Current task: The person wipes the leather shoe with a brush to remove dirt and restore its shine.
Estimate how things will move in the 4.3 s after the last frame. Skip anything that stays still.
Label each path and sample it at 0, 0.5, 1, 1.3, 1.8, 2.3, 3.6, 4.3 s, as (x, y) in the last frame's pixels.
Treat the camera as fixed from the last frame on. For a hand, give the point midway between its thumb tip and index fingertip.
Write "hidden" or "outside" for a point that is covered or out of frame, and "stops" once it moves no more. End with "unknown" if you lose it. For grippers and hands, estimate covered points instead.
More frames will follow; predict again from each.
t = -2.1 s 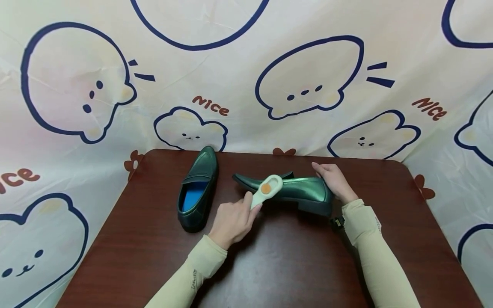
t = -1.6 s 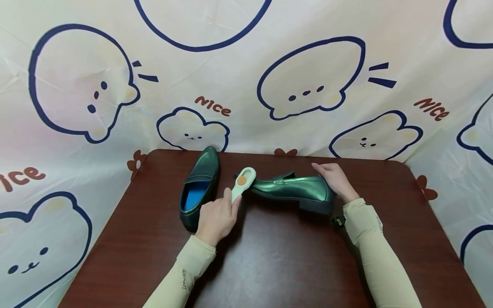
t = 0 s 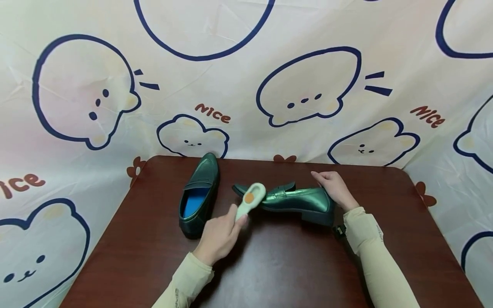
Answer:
pale green shoe brush with orange button: (248, 201) (238, 196) (228, 193) (249, 201) (249, 207) (230, 198) (232, 198) (264, 201)
left hand: (235, 218) (229, 214) (221, 211) (236, 221) (236, 226) (221, 215) (223, 213) (251, 219)

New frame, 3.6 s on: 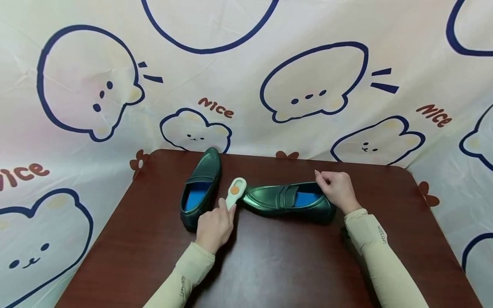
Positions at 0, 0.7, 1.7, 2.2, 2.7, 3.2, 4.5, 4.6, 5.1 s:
pale green shoe brush with orange button: (233, 193) (265, 197) (248, 195) (259, 199) (238, 193) (259, 195) (257, 189) (265, 191) (260, 193)
dark green leather loafer: (290, 201) (288, 199) (286, 199) (286, 199) (287, 199) (287, 199) (283, 192) stops
left hand: (224, 208) (253, 214) (236, 211) (249, 215) (228, 210) (247, 210) (247, 206) (255, 206) (253, 209)

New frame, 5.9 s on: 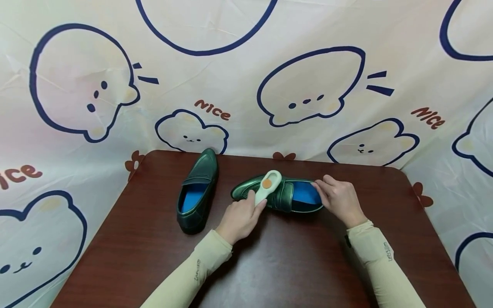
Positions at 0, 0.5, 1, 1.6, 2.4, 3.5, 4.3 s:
pale green shoe brush with orange button: (266, 187) (250, 190) (231, 190) (245, 187) (249, 189) (273, 178) (294, 177)
dark green leather loafer: (281, 194) (280, 194) (282, 191) (279, 184) (280, 185) (278, 174) (282, 166)
left hand: (254, 203) (241, 207) (223, 208) (234, 204) (238, 206) (265, 198) (283, 196)
right hand: (308, 185) (308, 185) (309, 181) (304, 184) (320, 182) (312, 163) (312, 161)

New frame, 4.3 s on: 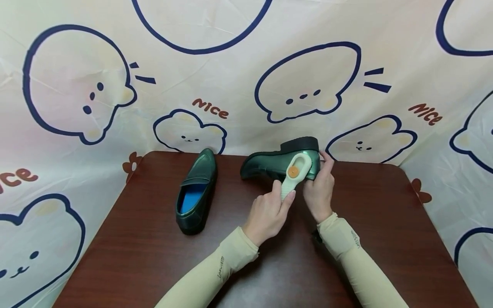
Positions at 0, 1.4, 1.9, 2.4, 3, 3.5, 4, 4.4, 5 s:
pale green shoe brush with orange button: (293, 175) (294, 171) (300, 169) (257, 168) (295, 167) (273, 168) (253, 163) (290, 168) (247, 168)
left hand: (283, 194) (281, 190) (287, 187) (251, 185) (281, 186) (265, 185) (247, 180) (277, 186) (242, 183)
right hand: (310, 159) (311, 163) (313, 162) (318, 165) (311, 165) (318, 167) (313, 165) (311, 166) (319, 168)

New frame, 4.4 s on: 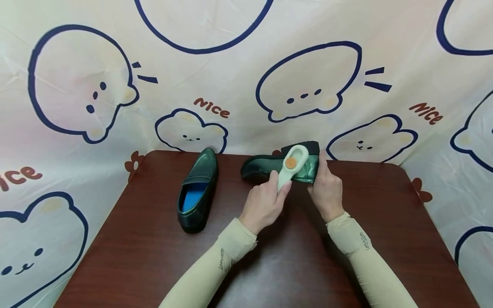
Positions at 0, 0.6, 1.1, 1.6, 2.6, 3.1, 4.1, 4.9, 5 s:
pale green shoe brush with orange button: (290, 167) (248, 167) (286, 177) (262, 173) (266, 168) (250, 169) (248, 166) (268, 165) (265, 167)
left hand: (278, 185) (243, 182) (272, 193) (255, 189) (256, 185) (243, 184) (241, 181) (261, 181) (256, 183)
right hand: (312, 165) (319, 167) (316, 166) (320, 167) (319, 166) (320, 165) (321, 165) stops

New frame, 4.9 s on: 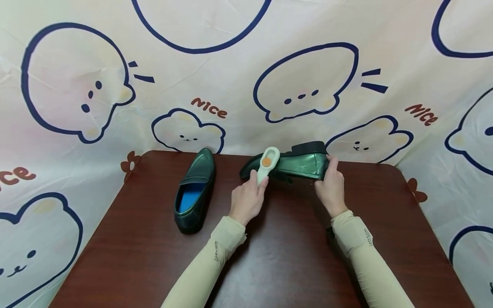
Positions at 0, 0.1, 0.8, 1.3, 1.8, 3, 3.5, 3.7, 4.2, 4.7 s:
pale green shoe brush with orange button: (266, 165) (263, 167) (260, 163) (254, 165) (240, 169) (243, 172) (247, 166) (261, 163) (245, 169) (237, 175)
left hand: (258, 181) (254, 183) (252, 181) (248, 180) (236, 184) (238, 188) (241, 182) (253, 177) (240, 183) (233, 189)

